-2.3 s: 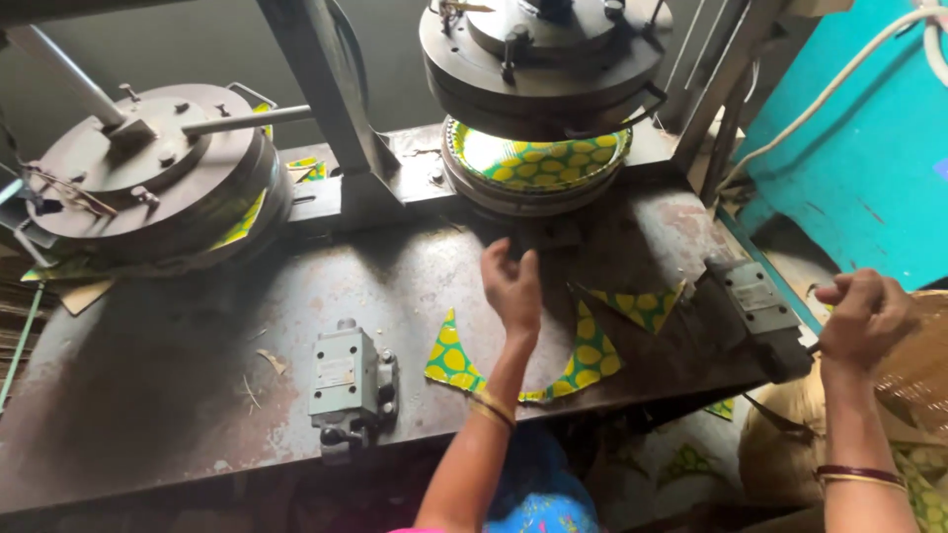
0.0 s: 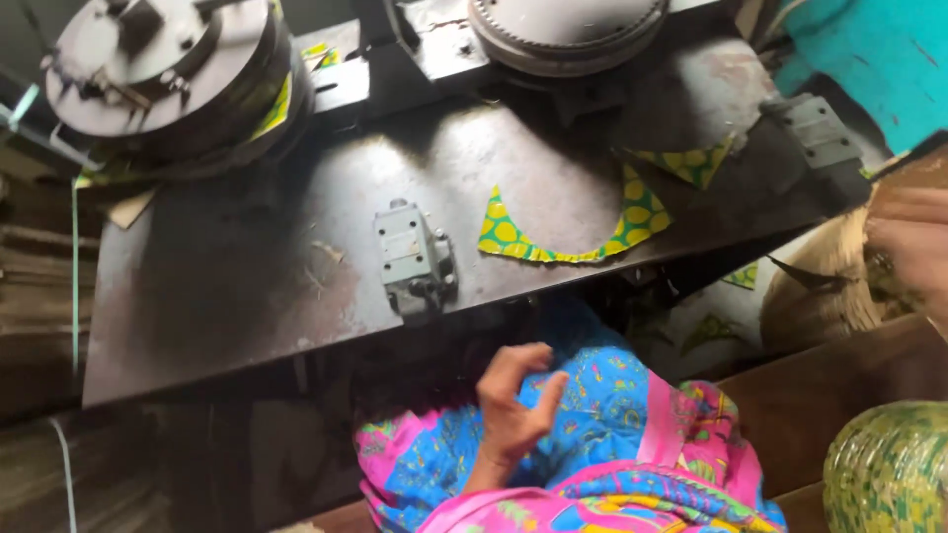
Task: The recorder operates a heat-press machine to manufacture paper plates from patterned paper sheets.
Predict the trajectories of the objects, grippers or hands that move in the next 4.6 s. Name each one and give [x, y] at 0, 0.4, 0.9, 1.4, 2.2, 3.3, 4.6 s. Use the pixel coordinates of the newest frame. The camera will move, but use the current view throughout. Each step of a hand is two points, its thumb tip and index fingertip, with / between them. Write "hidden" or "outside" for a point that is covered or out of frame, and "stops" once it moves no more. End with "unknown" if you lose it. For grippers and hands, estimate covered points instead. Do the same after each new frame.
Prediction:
green and yellow patterned paper sheet with brown back: hidden outside outside outside outside [721, 125] outside
left hand: [568, 375]/[551, 351] [568, 245]/[518, 230] [562, 302]/[537, 272] [367, 427]/[334, 434] outside [582, 272]/[563, 247] [531, 58]/[507, 48]
right hand: [816, 255]/[838, 212] [589, 236]/[606, 194] [727, 221]/[707, 194] [642, 286]/[624, 274] outside [731, 199]/[716, 190] [710, 6]/[731, 0]

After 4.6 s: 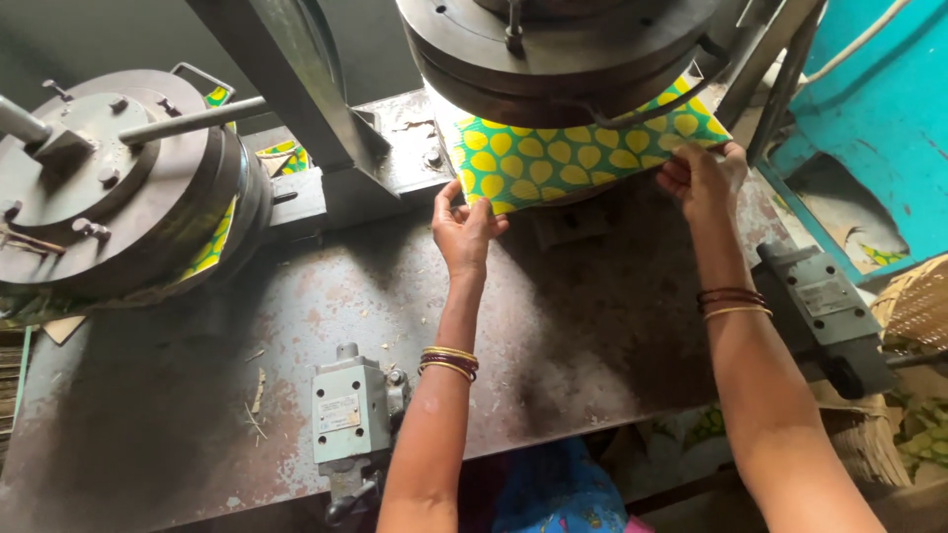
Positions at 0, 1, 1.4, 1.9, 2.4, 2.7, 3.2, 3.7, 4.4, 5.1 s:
green and yellow patterned paper sheet with brown back: [590, 151] [587, 172] [587, 172] [580, 152] [583, 155] [579, 171] stops
black-handled press control lever: hidden [916, 382] [925, 376] [913, 372] [921, 372] [928, 372] [931, 377] [925, 394] [895, 370] [910, 385]
left hand: [484, 197]/[462, 180] [551, 509]/[545, 494] [480, 304]/[488, 311] [460, 205]/[468, 215] [458, 215]/[469, 229] [577, 417]/[575, 417] outside outside outside outside
right hand: [681, 146]/[705, 138] [927, 310]/[947, 297] outside/[913, 278] [925, 284]/[904, 275] [936, 280]/[914, 275] [947, 276]/[919, 272] outside/[922, 291] outside outside outside

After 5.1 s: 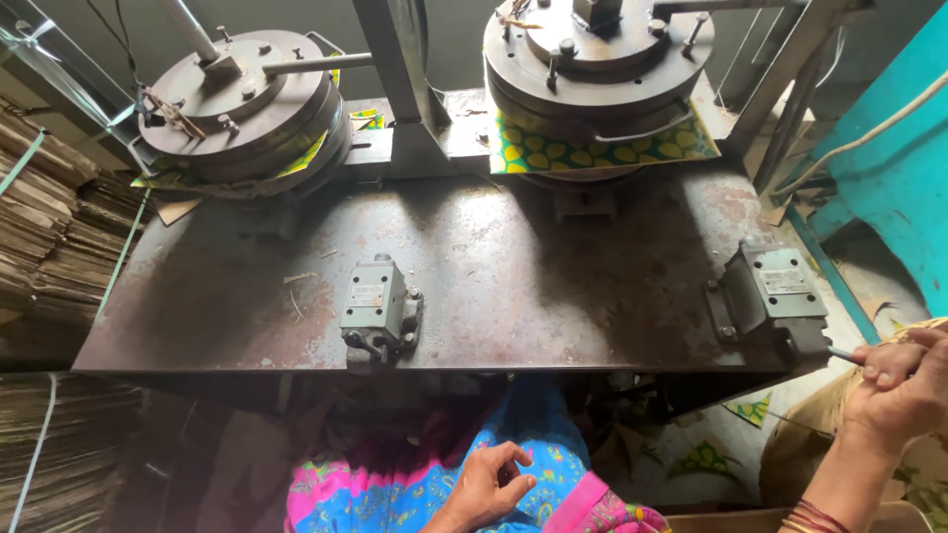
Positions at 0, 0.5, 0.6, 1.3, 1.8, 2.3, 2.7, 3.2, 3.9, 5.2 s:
embossed green and yellow patterned paper sheet: [296, 160] [296, 160] [296, 160] [296, 160] [296, 160] [296, 160] [296, 160] [296, 160] [271, 165] [272, 330]
black-handled press control lever: [361, 342] [361, 342] [361, 342] [361, 342] [361, 342] [361, 342] [361, 342] [361, 342] [359, 344] [340, 336]
left hand: [531, 480]/[525, 468] [528, 478]/[524, 467] [528, 480]/[523, 468] [522, 483]/[518, 470] [519, 490]/[514, 474] [457, 494]/[453, 476] [355, 439]/[352, 430] [312, 380]/[314, 375] [289, 162]/[317, 177] [232, 407]/[245, 397]
right hand: [940, 354]/[906, 355] [947, 354]/[909, 351] [943, 354]/[908, 351] outside/[904, 355] [941, 350]/[900, 348] [692, 244]/[698, 225] [327, 288]/[331, 261] [346, 257]/[353, 245] [333, 261]/[337, 255] [320, 325]/[328, 319]

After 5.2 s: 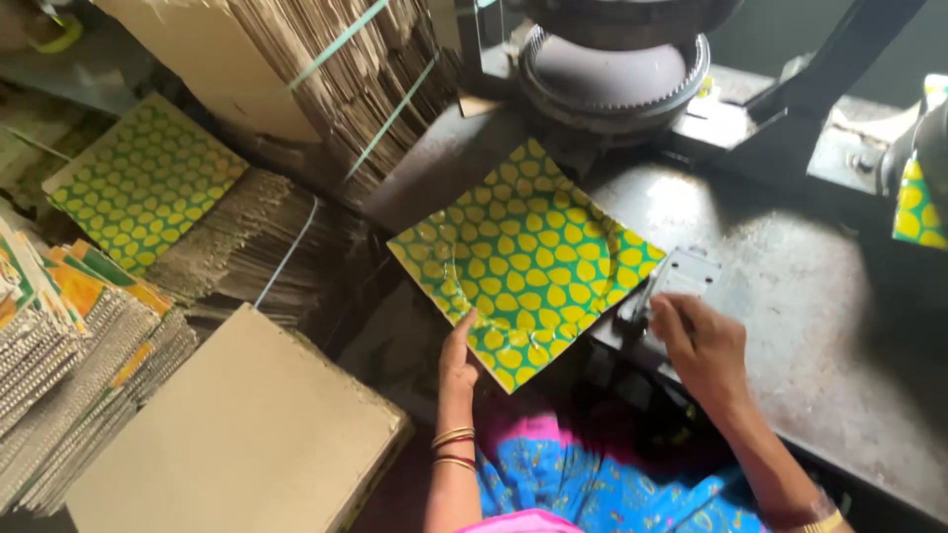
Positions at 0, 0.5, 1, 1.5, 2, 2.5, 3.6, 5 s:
embossed green and yellow patterned paper sheet: [524, 264] [495, 212] [581, 116] [606, 84] [604, 81] [602, 114] stops
black-handled press control lever: [646, 318] [647, 339] [646, 344] [653, 355] [655, 356] [659, 346] [646, 359] [658, 377]
left hand: [474, 317]/[480, 311] [464, 285]/[458, 274] [564, 159]/[560, 150] [589, 113]/[580, 125] [603, 108]/[590, 123] [585, 184]/[578, 204] [698, 396]/[671, 357] [739, 416]/[735, 407]
right hand: [659, 305]/[659, 301] [672, 317]/[661, 314] [670, 317]/[661, 313] [668, 319]/[658, 315] [670, 319]/[658, 318] [680, 310]/[672, 303] [622, 383]/[624, 373] [609, 405]/[613, 383]

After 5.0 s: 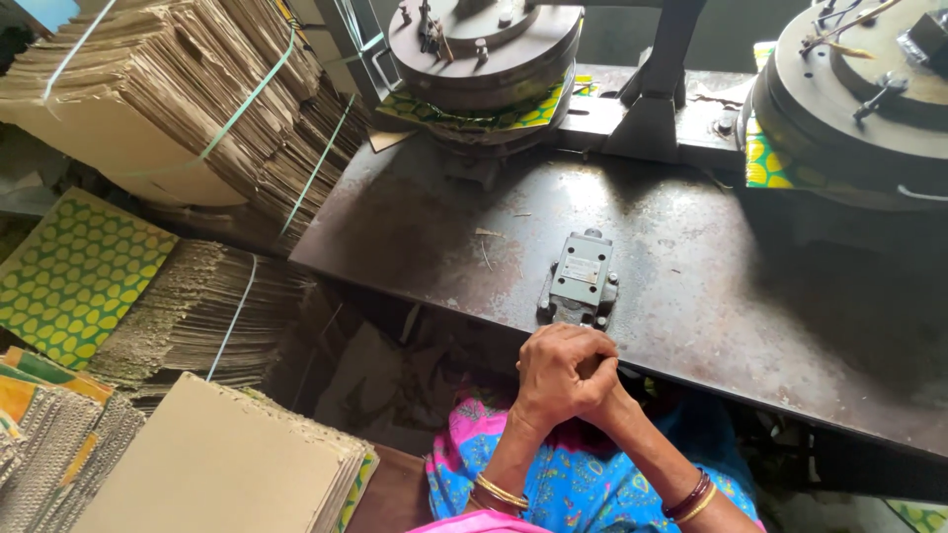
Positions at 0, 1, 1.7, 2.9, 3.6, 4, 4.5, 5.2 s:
black-handled press control lever: [570, 343] [569, 338] [570, 336] [586, 312] [586, 302] [585, 294] [592, 289] [588, 305]
left hand: [614, 360]/[610, 353] [615, 359]/[612, 349] [613, 358]/[608, 343] [634, 298]/[618, 279] [628, 273]/[625, 276] [624, 266]/[617, 262] [639, 261]/[631, 256] [716, 362]/[700, 338]
right hand: [529, 379]/[529, 358] [536, 376]/[535, 358] [537, 370]/[536, 350] [646, 474]/[646, 449] [645, 460]/[646, 446] [651, 457]/[651, 445] [649, 455]/[651, 444] [817, 419]/[822, 415]

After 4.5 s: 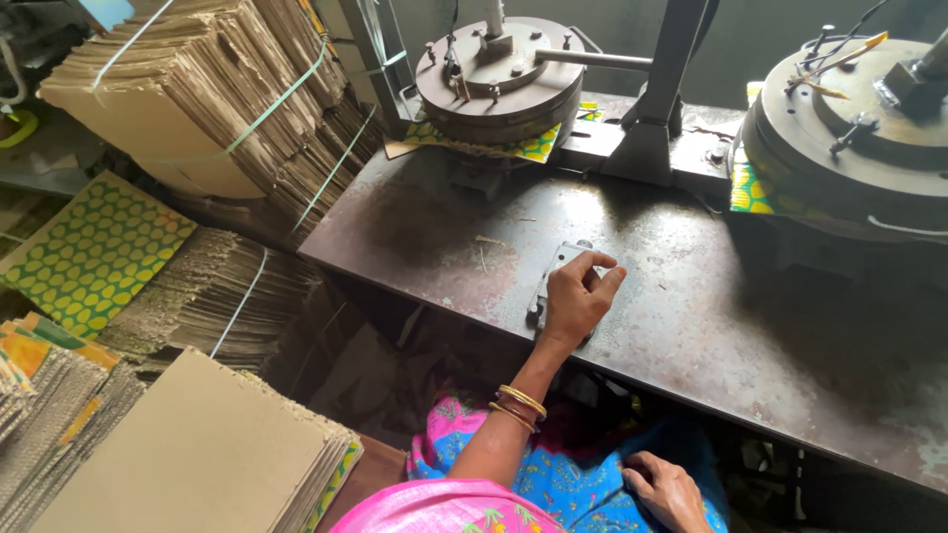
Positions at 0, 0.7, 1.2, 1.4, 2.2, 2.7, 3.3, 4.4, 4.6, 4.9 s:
black-handled press control lever: [575, 296] [572, 312] [570, 323] stops
left hand: [618, 271]/[612, 268] [678, 365]/[662, 340] [667, 487]/[668, 471] [614, 478]/[609, 457] [584, 483]/[578, 469] [596, 496]/[592, 476] [643, 461]/[656, 457] [704, 325]/[700, 321] [700, 298]/[694, 295] [721, 229]/[706, 236]
right hand: [626, 471]/[629, 461] [782, 439]/[788, 436] outside [766, 450]/[766, 452] outside outside outside outside outside outside

